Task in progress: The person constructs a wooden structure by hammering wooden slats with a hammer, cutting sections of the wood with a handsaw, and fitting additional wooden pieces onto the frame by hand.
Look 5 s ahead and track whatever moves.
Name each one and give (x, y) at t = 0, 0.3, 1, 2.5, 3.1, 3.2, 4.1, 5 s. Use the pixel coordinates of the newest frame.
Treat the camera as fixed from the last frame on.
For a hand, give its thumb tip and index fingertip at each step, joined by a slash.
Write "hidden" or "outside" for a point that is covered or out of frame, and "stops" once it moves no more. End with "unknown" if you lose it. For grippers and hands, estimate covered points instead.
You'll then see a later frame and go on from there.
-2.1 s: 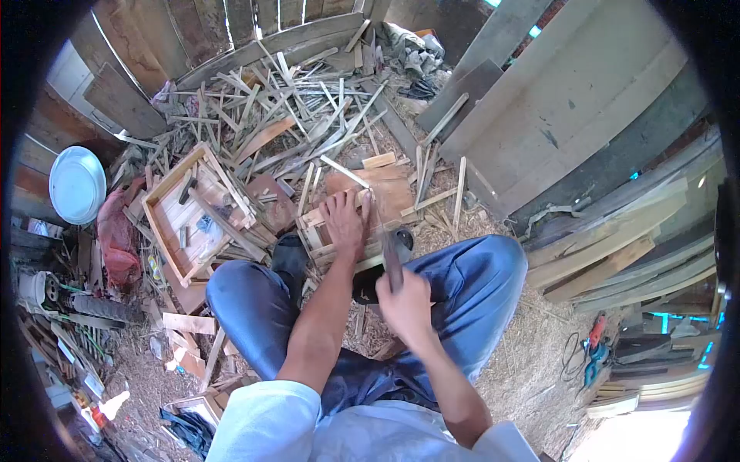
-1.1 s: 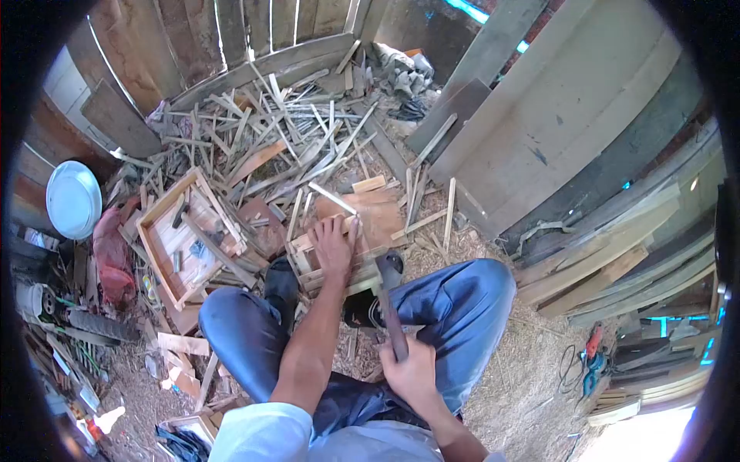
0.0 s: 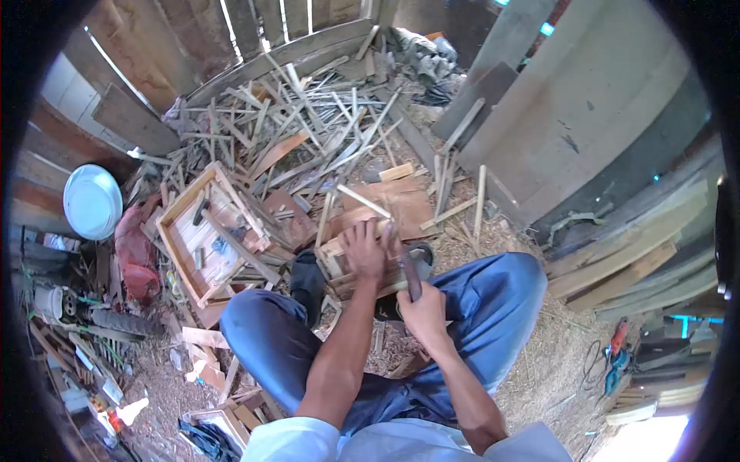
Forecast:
handsaw with a brown handle: (404, 256) (391, 238) (423, 229) (399, 266) (403, 255) (403, 253) (408, 296) (413, 253)
left hand: (384, 225)/(369, 217) (382, 213)/(367, 207) (378, 210)/(363, 206) (380, 210)/(368, 208) (376, 206)/(363, 206) (376, 207)/(363, 206) (379, 210)/(365, 207) (371, 205)/(363, 205)
right hand: (403, 287)/(408, 290) (381, 282)/(387, 291) (447, 234)/(447, 252) (395, 296)/(402, 299) (410, 284)/(412, 302) (407, 278)/(414, 292) (415, 340)/(419, 344) (431, 280)/(427, 291)

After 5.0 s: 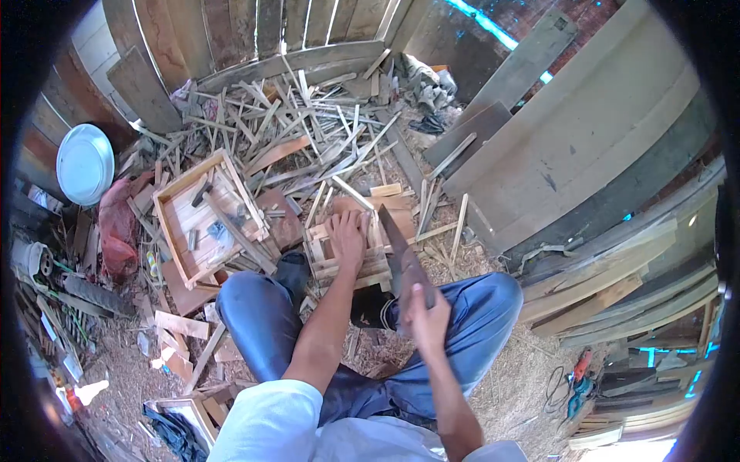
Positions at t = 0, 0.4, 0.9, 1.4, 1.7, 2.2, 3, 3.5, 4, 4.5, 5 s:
handsaw with a brown handle: (404, 259) (406, 280) (404, 291) (406, 302) (409, 302) (403, 278) (406, 287) (413, 308) (399, 267) (422, 331) (389, 279)
house-shaped wooden slat frame: (346, 247) (346, 248) (353, 257) (352, 255) (350, 256) (352, 262) (354, 260) (354, 259) (352, 259) (355, 260) (350, 250)
left hand: (367, 213)/(359, 213) (369, 214)/(359, 213) (377, 227)/(368, 226) (375, 225)/(366, 222) (374, 225)/(365, 223) (376, 229)/(367, 228) (379, 232)/(369, 230) (376, 231)/(367, 227) (378, 231)/(368, 229) (377, 231)/(366, 228) (375, 225)/(365, 222)
right hand: (417, 284)/(412, 295) (416, 319)/(423, 330) (398, 312)/(404, 319) (406, 334)/(406, 336) (408, 342)/(410, 336) (397, 310)/(403, 306) (403, 322)/(405, 315) (410, 346)/(415, 330) (394, 295)/(398, 295) (414, 355)/(424, 320) (385, 324)/(391, 323)

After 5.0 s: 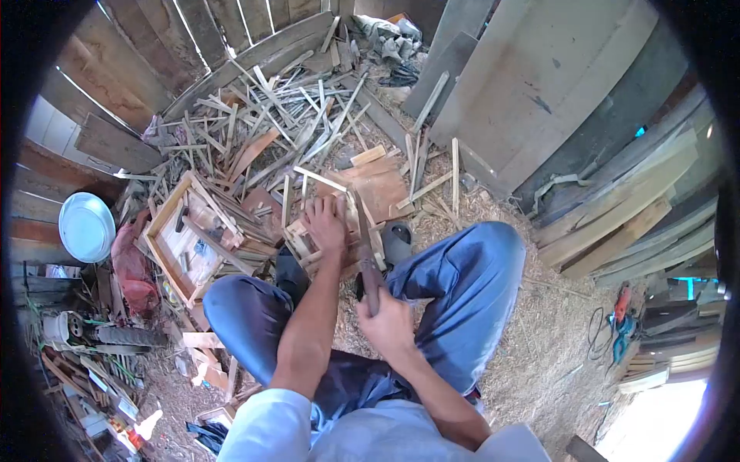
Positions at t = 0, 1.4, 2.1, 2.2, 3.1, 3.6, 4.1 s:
handsaw with a brown handle: (367, 254) (393, 227) (367, 242) (366, 240) (369, 184) (375, 264) (372, 272)
right hand: (370, 305)/(378, 302) (404, 253)/(411, 265) (366, 263)/(375, 270) (364, 265)/(372, 270) (383, 187)/(384, 200) (390, 304)/(395, 313) (379, 320)/(385, 325)

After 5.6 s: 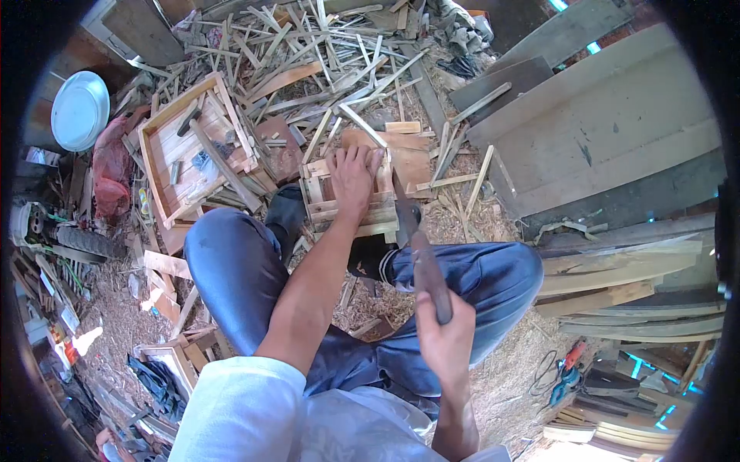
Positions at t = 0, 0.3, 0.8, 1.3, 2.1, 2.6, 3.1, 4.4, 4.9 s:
handsaw with a brown handle: (419, 245) (411, 251) (406, 249) (392, 224) (418, 252) (404, 197) (418, 238) (415, 237) (411, 257)
left hand: (380, 151)/(367, 151) (382, 154)/(369, 154) (383, 158)/(370, 156) (377, 151)/(367, 150) (378, 151)/(365, 151) (382, 155)/(370, 153) (381, 155)/(368, 152) (385, 164)/(373, 160) (386, 169)/(374, 163)
right hand: (423, 294)/(423, 299) (407, 312)/(408, 310) (398, 295)/(403, 303) (379, 254)/(381, 258) (419, 306)/(423, 315) (398, 240)/(399, 256) (418, 291)/(420, 302) (404, 279)/(409, 289) (403, 298)/(408, 309)

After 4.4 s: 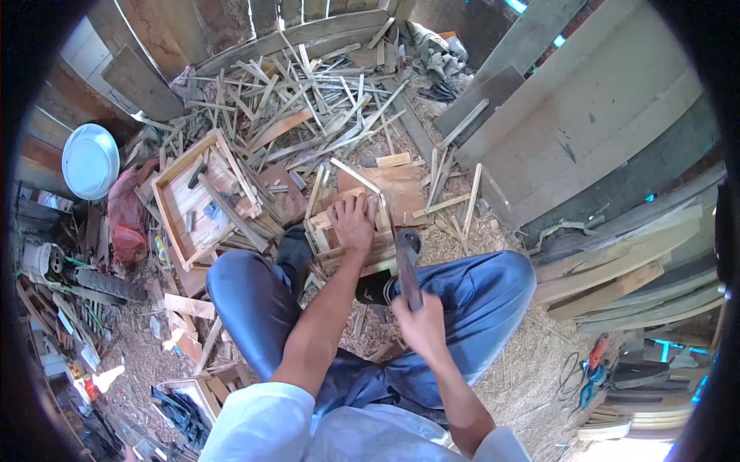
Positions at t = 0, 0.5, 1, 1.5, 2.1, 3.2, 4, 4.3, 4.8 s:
handsaw with a brown handle: (404, 260) (404, 278) (406, 278) (403, 252) (408, 270) (478, 196) (448, 182) (441, 182) (430, 191)
house-shaped wooden slat frame: (349, 231) (349, 233) (349, 233) (348, 231) (353, 228) (355, 236) (358, 194) (368, 199) (369, 207)
left hand: (374, 198)/(364, 196) (376, 202)/(365, 198) (375, 199)/(364, 194) (376, 201)/(366, 199) (373, 203)/(363, 201) (377, 207)/(362, 185) (305, 174)/(303, 152) (327, 174)/(325, 158) (361, 191)/(356, 177)
right hand: (398, 298)/(404, 307) (399, 316)/(407, 326) (402, 328)/(408, 333) (397, 296)/(401, 304) (399, 316)/(401, 321) (471, 206)/(476, 216) (416, 200)/(439, 184) (423, 201)/(441, 188) (423, 213)/(427, 205)

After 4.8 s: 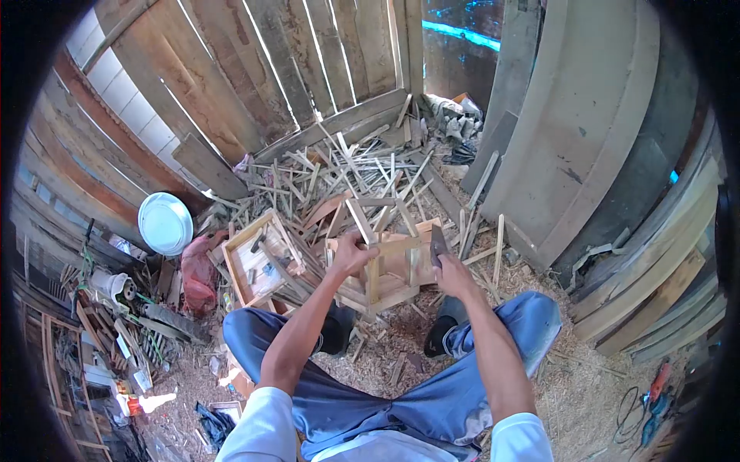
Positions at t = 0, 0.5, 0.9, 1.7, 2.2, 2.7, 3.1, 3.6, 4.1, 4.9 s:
handsaw with a brown handle: (438, 245) (442, 247) (450, 259) stops
house-shaped wooden slat frame: (387, 263) (383, 253) (400, 235) (400, 241) stops
left hand: (376, 250)/(374, 240) (406, 231)/(395, 218) (398, 253)/(397, 233) (374, 271)/(373, 256) (364, 304)/(363, 296) (325, 234)/(328, 222) (327, 224)/(330, 220) (364, 225)/(366, 222) (350, 246)/(354, 241) (459, 266)/(458, 260)
right hand: (433, 264)/(439, 258) (453, 266)/(451, 264) (418, 264)/(427, 251) (425, 270)/(429, 252) (426, 306)/(427, 297) (429, 227)/(433, 225) (425, 218)/(427, 213) (444, 225)/(447, 231) (557, 301)/(557, 305) (477, 252)/(475, 249)

